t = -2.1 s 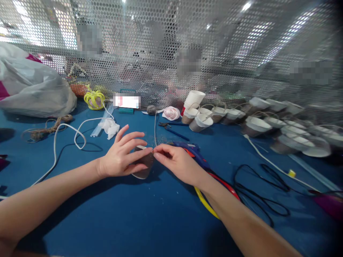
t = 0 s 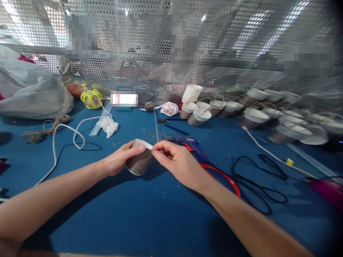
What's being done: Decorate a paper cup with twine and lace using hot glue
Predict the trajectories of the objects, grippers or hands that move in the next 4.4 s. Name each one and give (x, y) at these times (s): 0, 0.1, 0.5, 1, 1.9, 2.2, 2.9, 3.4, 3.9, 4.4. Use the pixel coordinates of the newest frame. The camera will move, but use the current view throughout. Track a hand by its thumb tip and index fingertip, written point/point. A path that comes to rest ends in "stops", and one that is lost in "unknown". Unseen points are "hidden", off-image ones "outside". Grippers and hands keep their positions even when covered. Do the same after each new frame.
left hand: (146, 146)/(149, 146) (146, 145)/(149, 149) (148, 151)/(148, 143) (131, 127)/(130, 135) (148, 159)/(149, 145) (135, 128)/(131, 140) (146, 155)/(144, 148) (141, 140)/(142, 134) (149, 159)/(144, 139) (148, 156)/(142, 137)
right hand: (153, 151)/(153, 157) (153, 152)/(153, 157) (152, 153)/(152, 157) (153, 152)/(154, 157) (154, 152)/(154, 157) (153, 153)/(153, 158) (153, 153)/(152, 158) (154, 152)/(153, 157) (154, 150)/(149, 149) (154, 151)/(155, 152)

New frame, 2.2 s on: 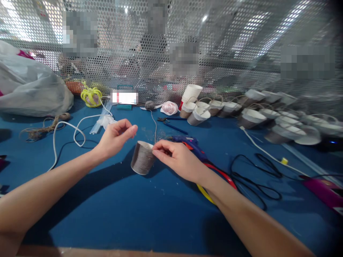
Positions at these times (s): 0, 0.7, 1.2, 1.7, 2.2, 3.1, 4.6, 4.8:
left hand: (137, 126)/(132, 138) (147, 152)/(146, 146) (143, 138)/(143, 132) (150, 156)/(144, 137) (149, 154)/(143, 135) (150, 158)/(144, 132) (147, 159)/(142, 132) (147, 154)/(151, 141)
right hand: (154, 151)/(154, 156) (154, 151)/(153, 156) (155, 150)/(154, 154) (155, 148)/(150, 147) (155, 149)/(156, 150) (151, 150)/(151, 157) stops

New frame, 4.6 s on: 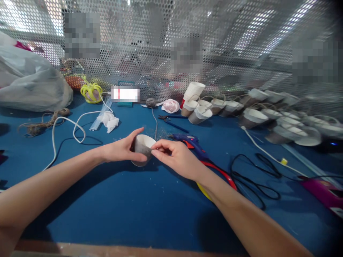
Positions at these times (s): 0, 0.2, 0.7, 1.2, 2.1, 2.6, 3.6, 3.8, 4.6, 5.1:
twine-wrapped paper cup: (143, 150) (143, 151) (143, 161) (146, 146) (133, 144) (131, 140) (128, 132) (130, 134) (136, 154) (137, 153)
red and yellow scissors: (206, 176) (206, 176) (206, 176) (206, 176) (193, 172) (184, 168) (184, 168) (180, 166) (175, 157) (175, 159)
left hand: (147, 156)/(143, 129) (148, 152)/(152, 139) (148, 143)/(142, 149) (156, 149)/(153, 144) (137, 137)/(139, 142) (137, 137)/(136, 135) (136, 143)/(124, 118) (138, 147)/(127, 119) (149, 154)/(141, 142) (149, 154)/(140, 142)
right hand: (153, 151)/(151, 153) (153, 151)/(150, 153) (155, 145)/(152, 150) (186, 130)/(182, 132) (187, 185)/(178, 165) (170, 179)/(173, 158) (172, 178)/(172, 158) (168, 175)/(171, 156) (161, 168)/(169, 149) (164, 163)/(170, 153)

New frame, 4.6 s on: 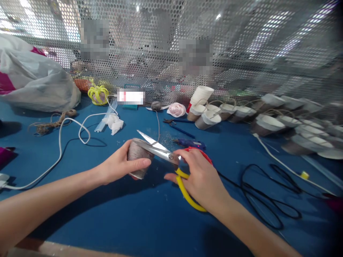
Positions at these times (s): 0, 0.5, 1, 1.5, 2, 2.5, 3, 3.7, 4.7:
twine-wrapped paper cup: (139, 158) (140, 157) (140, 153) (142, 159) (141, 165) (142, 164) (142, 160) (143, 162) (126, 130)
red and yellow scissors: (180, 164) (180, 166) (180, 171) (201, 181) (201, 181) (201, 181) (201, 181) (201, 181) (184, 182)
left hand: (152, 159)/(144, 146) (152, 160)/(144, 146) (148, 161)/(142, 139) (153, 177)/(145, 141) (151, 172)/(153, 157) (156, 176)/(148, 153) (154, 174)/(145, 144) (154, 178)/(150, 155) (136, 136)/(127, 123)
right hand: (164, 174)/(174, 155) (167, 169)/(175, 159) (180, 175)/(175, 160) (150, 153)/(155, 165) (155, 153)/(158, 166) (150, 156)/(156, 168) (151, 157)/(155, 168) (154, 155)/(157, 165) (179, 172)/(181, 173)

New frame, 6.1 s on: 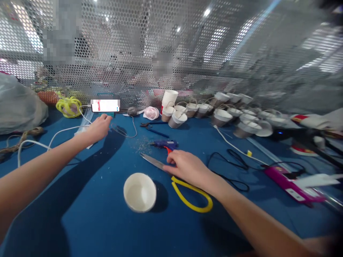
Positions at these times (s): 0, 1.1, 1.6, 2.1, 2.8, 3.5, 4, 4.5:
twine-wrapped paper cup: (140, 193) (140, 193) (139, 155) (140, 137) stops
red and yellow scissors: (176, 176) (172, 177) (179, 177) (185, 166) (193, 169) stops
gray twine strand: (130, 135) (121, 133) stops
left hand: (108, 125)/(112, 120) (110, 166)/(113, 153) (140, 170)/(137, 138) (127, 151)/(121, 129) outside/(225, 211) outside/(224, 223) outside/(225, 233) (149, 244)/(158, 207)
right hand: (167, 164)/(170, 164) (158, 168)/(156, 156) (168, 164)/(170, 164) (176, 165)/(181, 161) (195, 181)/(186, 168) (196, 183)/(187, 170) (196, 182)/(187, 170) (155, 150)/(155, 132)

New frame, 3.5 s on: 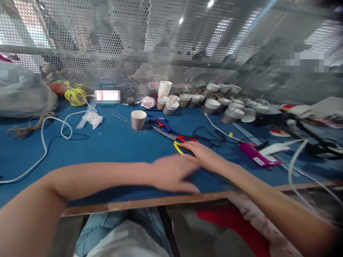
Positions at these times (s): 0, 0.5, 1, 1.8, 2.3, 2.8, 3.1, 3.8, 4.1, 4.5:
white lace strip: (94, 119) (94, 119) (94, 119) (99, 117) (109, 133) (123, 134) (133, 138) (102, 136) (121, 147) (124, 146)
left hand: (201, 195)/(198, 173) (197, 209)/(198, 180) (143, 184)/(151, 165) (100, 102)/(97, 106) (105, 97)/(100, 100) (106, 107)/(103, 105) (131, 139)/(135, 131) (134, 138)/(134, 138) (130, 135)/(128, 135) (135, 134)/(130, 137)
right hand: (182, 154)/(177, 146) (183, 153)/(177, 146) (150, 128)/(151, 115) (128, 122)/(129, 109) (116, 117)/(119, 123) (133, 133)/(137, 137) (136, 142)/(132, 137) (136, 134)/(136, 135) (132, 140)/(134, 129) (136, 132)/(135, 134)

